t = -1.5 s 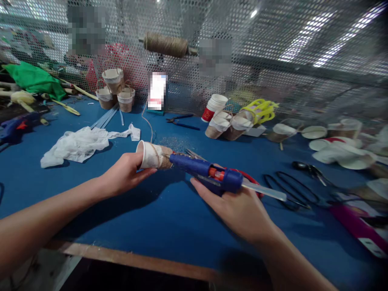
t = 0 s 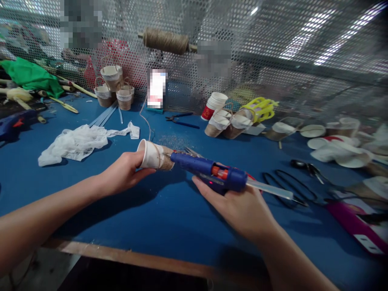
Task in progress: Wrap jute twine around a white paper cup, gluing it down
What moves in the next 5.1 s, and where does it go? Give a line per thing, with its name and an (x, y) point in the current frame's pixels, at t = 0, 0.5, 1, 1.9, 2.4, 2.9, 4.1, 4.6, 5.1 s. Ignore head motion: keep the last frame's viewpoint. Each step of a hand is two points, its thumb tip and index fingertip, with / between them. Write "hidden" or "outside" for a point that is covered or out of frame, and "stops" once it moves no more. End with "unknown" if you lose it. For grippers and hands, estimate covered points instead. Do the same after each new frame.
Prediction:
white paper cup partly wrapped in twine: (156, 156) (157, 156) (159, 158) (155, 154) (157, 156) (161, 160) (170, 179) (166, 178) (164, 184)
blue hot glue gun: hidden hidden hidden (205, 178) (216, 173) (218, 168) (210, 149) hidden hidden
jute twine strand: (149, 130) (149, 130) (149, 130) (149, 130) (149, 130) (149, 130) (149, 130) (187, 150) (192, 153)
left hand: (155, 170)/(161, 168) (155, 170)/(164, 167) (156, 172)/(166, 167) (156, 165)/(160, 157) (155, 170)/(158, 168) (156, 174)/(165, 169) (161, 190)/(163, 193) (162, 177)/(167, 185) (165, 173)/(167, 184)

